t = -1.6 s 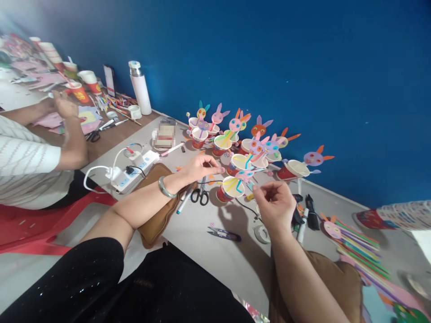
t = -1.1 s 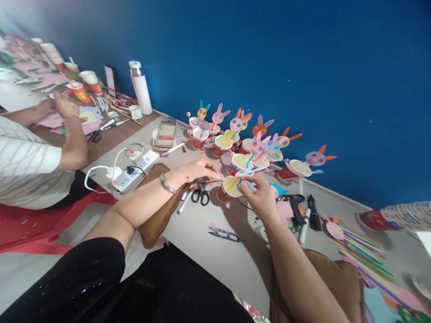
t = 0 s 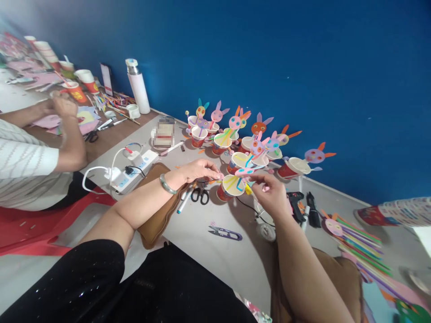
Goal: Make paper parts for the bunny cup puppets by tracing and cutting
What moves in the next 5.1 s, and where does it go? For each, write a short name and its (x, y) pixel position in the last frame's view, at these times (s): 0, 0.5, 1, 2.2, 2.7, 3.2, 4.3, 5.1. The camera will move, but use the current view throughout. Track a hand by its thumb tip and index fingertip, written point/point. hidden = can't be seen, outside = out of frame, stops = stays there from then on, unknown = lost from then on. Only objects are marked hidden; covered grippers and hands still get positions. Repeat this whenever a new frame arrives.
left hand: (223, 178)/(218, 177) (225, 180)/(219, 178) (227, 178)/(221, 176) (231, 176)/(222, 176) (231, 177)/(227, 177) (231, 177)/(228, 177) (235, 180)/(229, 178) (235, 184)/(228, 180)
right hand: (252, 183)/(249, 179) (236, 180)/(238, 184) (244, 178)/(247, 183) (243, 179)/(247, 186) stops

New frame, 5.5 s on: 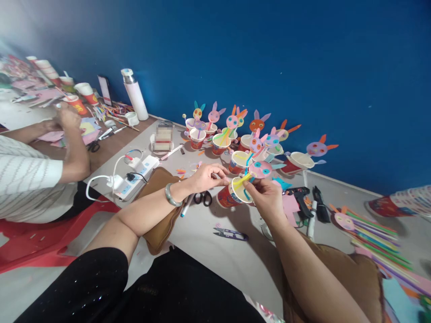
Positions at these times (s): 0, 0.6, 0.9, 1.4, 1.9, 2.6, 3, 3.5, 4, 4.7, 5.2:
red paper cup puppet with pink, blue-eared bunny: (240, 188) (239, 189) (239, 188) (239, 189) (240, 188) (238, 189) (236, 189) (233, 176) (267, 181) (294, 175) (237, 181)
right hand: (240, 181)/(246, 187) (241, 181)/(245, 185) (242, 180)/(246, 186) (240, 181)/(246, 186) (241, 181)/(247, 186) (241, 182)/(243, 185) (238, 183)/(244, 183) (235, 195)/(237, 189) (265, 197)/(263, 198) (286, 190)/(285, 190) (240, 199)/(234, 197)

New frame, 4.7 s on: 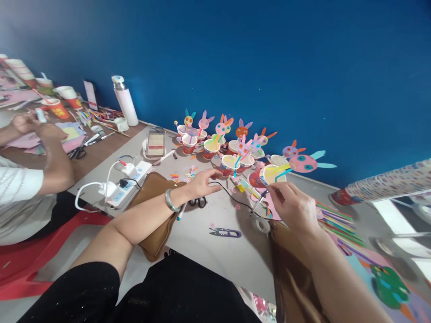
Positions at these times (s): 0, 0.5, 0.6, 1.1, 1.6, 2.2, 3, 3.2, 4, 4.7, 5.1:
red paper cup puppet with pink, blue-eared bunny: (275, 174) (229, 181) (227, 179) (221, 165) (219, 164) (220, 165) (220, 165) (221, 166) (229, 176) (232, 181) (221, 189)
red paper cup puppet with purple, pink-eared bunny: (230, 161) (230, 161) (230, 161) (237, 160) (242, 167) (284, 167) (269, 166) stops
left hand: (222, 189)/(223, 176) (225, 202)/(227, 171) (226, 198)/(226, 172) (222, 181)/(213, 159) (222, 180)/(211, 157) (224, 180)/(215, 161) (226, 179)/(217, 163) (226, 180)/(217, 164) (227, 195)/(228, 170) (229, 195)/(233, 193) (222, 194)/(224, 196)
right hand: (270, 187)/(269, 187) (233, 197)/(227, 197) (233, 195)/(228, 192) (231, 173)/(232, 167) (240, 175)/(241, 177) (283, 175)/(285, 177) (271, 173)/(269, 176) (270, 173)/(268, 176) (227, 194)/(232, 177) (226, 193)/(231, 181) (223, 203)/(220, 185)

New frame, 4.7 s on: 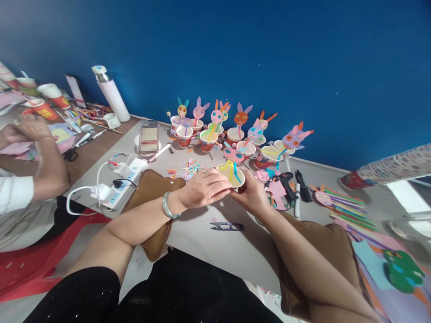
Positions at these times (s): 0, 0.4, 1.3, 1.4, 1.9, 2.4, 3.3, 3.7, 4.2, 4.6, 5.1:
red paper cup puppet with pink, blue-eared bunny: (231, 174) (220, 183) (219, 185) (219, 185) (219, 183) (214, 178) (215, 180) stops
left hand: (228, 190)/(232, 187) (221, 188)/(223, 191) (220, 191)/(219, 196) (221, 192)/(219, 197) (226, 196)/(227, 197) (222, 187)/(226, 185) (220, 186)/(226, 182) (219, 185)/(226, 181) (223, 187)/(227, 179) stops
right hand: (226, 186)/(231, 173) (223, 197)/(219, 178) (221, 200)/(215, 181) (220, 200)/(214, 183) (220, 198)/(217, 185) (257, 176)/(257, 168) (240, 197)/(239, 198) (237, 194)/(240, 198) (230, 189)/(231, 193) stops

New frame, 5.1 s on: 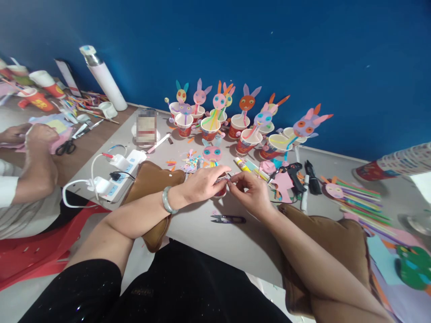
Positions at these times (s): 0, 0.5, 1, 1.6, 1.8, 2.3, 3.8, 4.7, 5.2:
red paper cup puppet with pink, blue-eared bunny: (217, 174) (217, 172) (217, 170) (222, 167) (232, 163) (238, 162) (236, 166) stops
left hand: (224, 180)/(229, 173) (225, 182)/(231, 177) (223, 182)/(228, 179) (226, 180)/(234, 177) (222, 172)/(224, 164) (222, 163)/(221, 156) (225, 163)/(220, 163) (225, 168)/(221, 167) (227, 164)/(220, 167)
right hand: (228, 182)/(232, 184) (229, 180)/(231, 185) (227, 183)/(229, 183) (232, 176)/(234, 180) (243, 169)/(246, 174) (249, 165)/(254, 169) (247, 166)/(252, 171) (249, 166)/(254, 172) (246, 168)/(252, 174)

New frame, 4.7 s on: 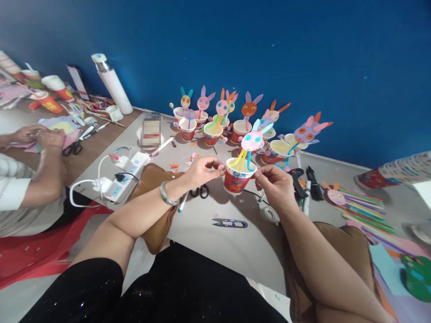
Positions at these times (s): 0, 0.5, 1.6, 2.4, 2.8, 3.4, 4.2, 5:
left hand: (228, 171)/(223, 170) (230, 167)/(223, 171) (225, 168)/(223, 169) (225, 167)/(221, 169) (224, 167)/(221, 170) (224, 166)/(220, 169) (225, 161)/(221, 168) (223, 170)/(221, 171)

